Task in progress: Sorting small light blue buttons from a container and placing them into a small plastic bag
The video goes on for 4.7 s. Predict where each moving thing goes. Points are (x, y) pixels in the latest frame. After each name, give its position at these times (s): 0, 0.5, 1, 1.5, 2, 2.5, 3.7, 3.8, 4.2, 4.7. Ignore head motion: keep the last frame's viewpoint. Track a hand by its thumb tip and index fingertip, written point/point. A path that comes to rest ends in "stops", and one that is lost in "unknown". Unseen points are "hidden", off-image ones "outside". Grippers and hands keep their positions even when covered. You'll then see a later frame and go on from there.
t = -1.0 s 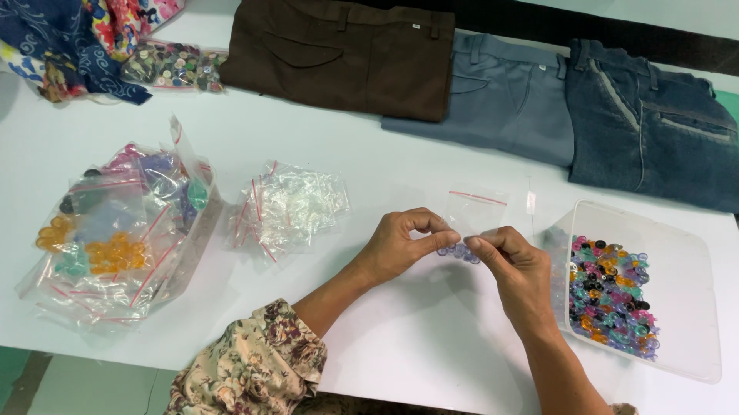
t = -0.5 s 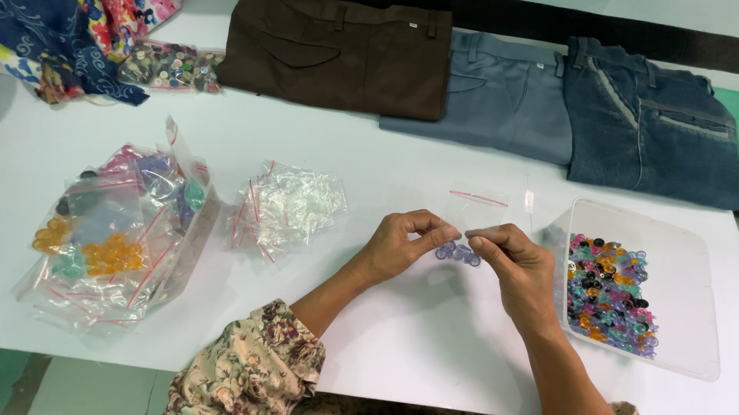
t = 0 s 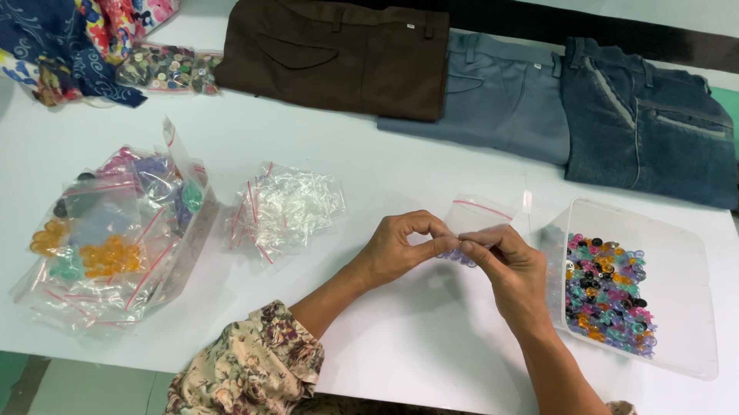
small clear zip bag of light blue-purple buttons: (472, 228) (471, 232) (465, 237) (466, 236) (468, 237) (455, 236) (465, 233) (461, 233) (456, 234) (445, 241)
left hand: (458, 245)/(453, 246) (459, 254)/(453, 250) (457, 250)/(448, 249) (458, 248)/(451, 248) (460, 248)/(453, 245) (449, 228)/(443, 231) (457, 247)/(454, 240) (455, 239)/(453, 232) (451, 235)/(447, 232) (447, 227)/(448, 223)
right hand: (461, 245)/(462, 237) (462, 244)/(460, 237) (465, 237)/(465, 235) (475, 236)/(471, 237) (484, 229)/(478, 237) (439, 257)/(442, 251) (479, 236)/(477, 233) (471, 238)/(472, 237) (460, 245)/(462, 247) (453, 249)/(455, 242)

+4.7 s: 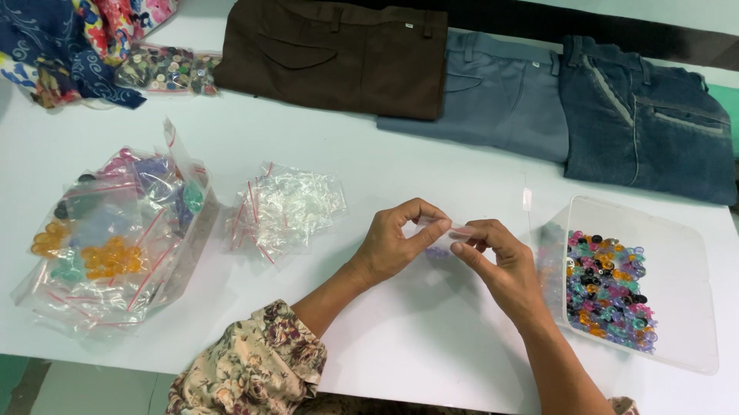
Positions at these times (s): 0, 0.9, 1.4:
small clear zip bag of light blue-purple buttons: (445, 239) (432, 250) (378, 246)
left hand: (447, 225)/(447, 221) (436, 230)/(439, 230) (135, 264)/(125, 249)
right hand: (453, 247)/(455, 240) (440, 250)/(438, 241) (383, 231)/(377, 233)

